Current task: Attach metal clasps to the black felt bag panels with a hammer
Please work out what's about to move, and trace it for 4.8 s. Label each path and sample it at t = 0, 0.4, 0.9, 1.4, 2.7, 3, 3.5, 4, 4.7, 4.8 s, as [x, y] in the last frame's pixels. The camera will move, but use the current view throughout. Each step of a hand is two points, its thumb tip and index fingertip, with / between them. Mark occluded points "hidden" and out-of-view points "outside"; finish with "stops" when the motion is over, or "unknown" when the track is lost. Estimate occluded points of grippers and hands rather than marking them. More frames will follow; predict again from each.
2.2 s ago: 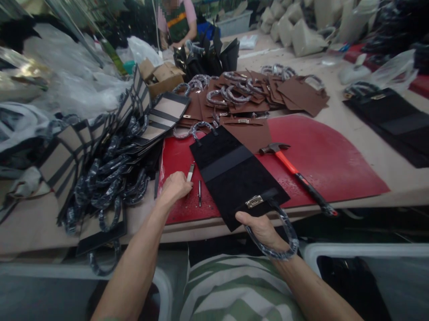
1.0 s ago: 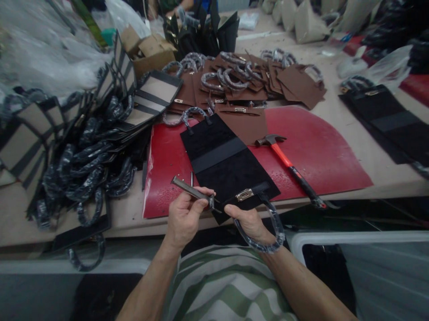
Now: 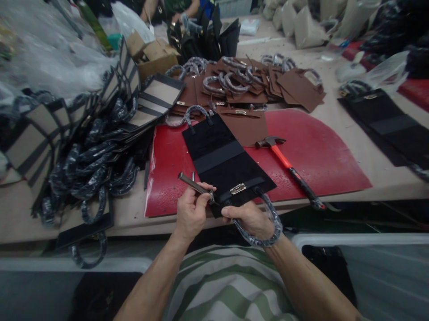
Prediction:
black felt bag panel with handles: [226, 163] [226, 160] [224, 159] hidden [223, 154] stops
claw hammer with orange and black handle: [291, 170] [291, 170] [291, 170] [291, 170] [290, 172] [334, 146] [379, 168] [289, 179] [293, 177] [293, 177]
two-pronged metal punch: [196, 186] [193, 186] [195, 187] [202, 176] [217, 180] [217, 180] [217, 182] [217, 181] [220, 191] [211, 185]
left hand: [208, 192]/[211, 188] [206, 191]/[207, 186] [207, 192]/[209, 186] [209, 182]/[214, 178] [218, 189]/[222, 185] [218, 189]/[221, 185] [217, 190]/[221, 187] [218, 190]/[222, 185] [220, 193]/[224, 189] [216, 189]/[218, 184]
right hand: [222, 211]/[221, 204] [223, 211]/[225, 216] [221, 208]/[224, 215] unknown

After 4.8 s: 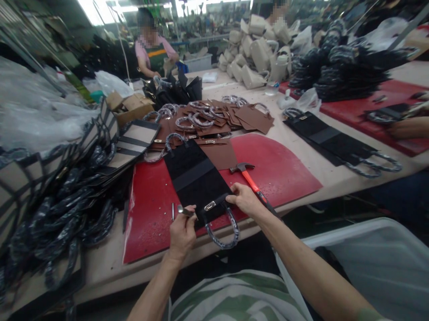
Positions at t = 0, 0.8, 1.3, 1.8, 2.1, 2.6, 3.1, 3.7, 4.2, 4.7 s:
two-pronged metal punch: [187, 212] [193, 187] [198, 190] [198, 190] [197, 190] [198, 191] [203, 191] [200, 186] [205, 190] [215, 197]
left hand: [192, 215]/[194, 210] [204, 190]/[207, 188] [207, 193]/[210, 190] [208, 193]/[211, 191] [207, 194]/[210, 191] [209, 194]/[211, 192] [211, 196]/[214, 192] [210, 191]/[213, 190] [213, 197]/[216, 194] [220, 205]/[222, 201]
right hand: [228, 200]/[231, 195] [219, 204]/[219, 205] [218, 204]/[221, 207] [218, 203]/[220, 206] [218, 204]/[220, 206] [219, 204]/[220, 206] [223, 209]/[223, 208] [223, 208]/[223, 210] [222, 212]/[222, 213] [242, 211]/[239, 214]

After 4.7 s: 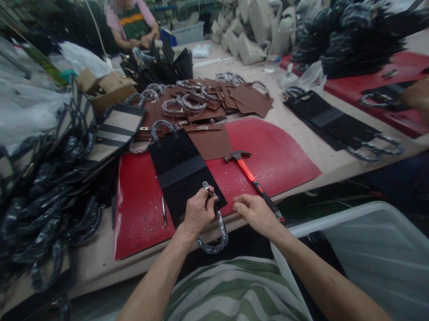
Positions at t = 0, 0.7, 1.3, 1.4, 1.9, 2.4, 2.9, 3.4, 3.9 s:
black felt bag panel with handles: [185, 175] [185, 175] [185, 175] [185, 175] [185, 175] [185, 175] [185, 175] [186, 173] [177, 179]
claw hammer with orange and black handle: [255, 182] [254, 188] [263, 187] [272, 183] [373, 148] [267, 197] [255, 184] [252, 189] [252, 189]
left hand: [213, 197]/[216, 192] [215, 197]/[218, 195] [215, 196]/[216, 196] [216, 197]/[217, 196] [215, 197]/[218, 196] [215, 198]/[218, 196] [216, 198]/[218, 196] [213, 194]/[216, 192] [204, 196]/[210, 189]
right hand: [237, 203]/[234, 206] [245, 185]/[246, 187] [265, 188]/[272, 203] [269, 190]/[280, 205] [320, 175]/[313, 190] [271, 200]/[276, 212] [253, 187]/[255, 190] [221, 217]/[220, 215] [212, 215]/[209, 219]

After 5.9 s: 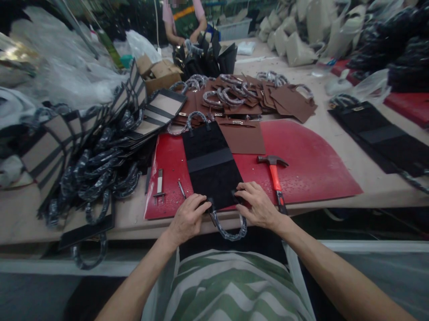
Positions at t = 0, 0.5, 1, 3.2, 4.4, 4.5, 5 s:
dark flat steel chisel: [148, 181] [148, 181] [148, 181] hidden [204, 186] [206, 186] [209, 188]
left hand: [200, 213]/[212, 205] [200, 212]/[209, 203] [185, 199]/[190, 187] unknown
right hand: [239, 205]/[234, 197] [231, 207]/[230, 196] stops

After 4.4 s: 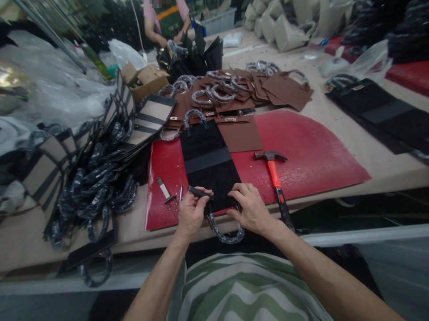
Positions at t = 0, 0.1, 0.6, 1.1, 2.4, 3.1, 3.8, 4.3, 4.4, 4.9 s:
claw hammer with orange and black handle: [278, 186] [278, 186] [278, 186] [277, 183] [264, 213] [276, 184] stops
dark flat steel chisel: [199, 193] [201, 192] [205, 194] [209, 196] [210, 201] [212, 201] [202, 196] [209, 193] [212, 193] [216, 191]
left hand: [206, 195]/[204, 190] [207, 196]/[207, 190] [210, 197]/[212, 193] [212, 199]/[215, 195] [215, 200]/[218, 194] [214, 201]/[217, 197] [208, 199]/[210, 195] [215, 197]/[216, 194] [216, 197]/[218, 193] [218, 196]/[221, 193]
right hand: [230, 209]/[228, 197] [230, 209]/[228, 197] [230, 209]/[228, 197] [262, 192]/[266, 186] [264, 213]/[273, 221] [240, 199]/[240, 182] [230, 204]/[230, 183] [230, 205]/[230, 183] [230, 205]/[230, 183] [270, 186]/[273, 180]

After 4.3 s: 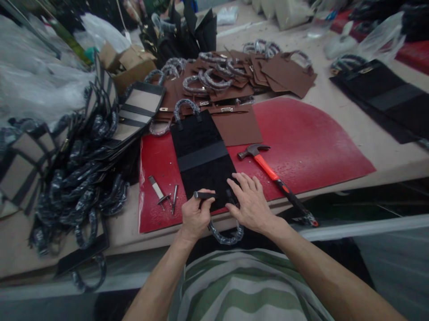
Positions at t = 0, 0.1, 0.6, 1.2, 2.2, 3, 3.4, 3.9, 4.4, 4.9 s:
dark flat steel chisel: [204, 195] [207, 195] [212, 193] [212, 197] [213, 199] [216, 198] [172, 182] [123, 208] hidden hidden
left hand: [211, 197]/[213, 193] [212, 197]/[215, 193] [215, 196]/[218, 192] [216, 197]/[220, 192] [217, 197]/[220, 193] [218, 198]/[221, 193] [180, 182]/[179, 179] [131, 211]/[131, 214] [154, 187]/[151, 199] [157, 188]/[154, 198]
right hand: [228, 204]/[228, 180] [228, 204]/[228, 180] [271, 183]/[274, 175] [281, 181]/[283, 180] unknown

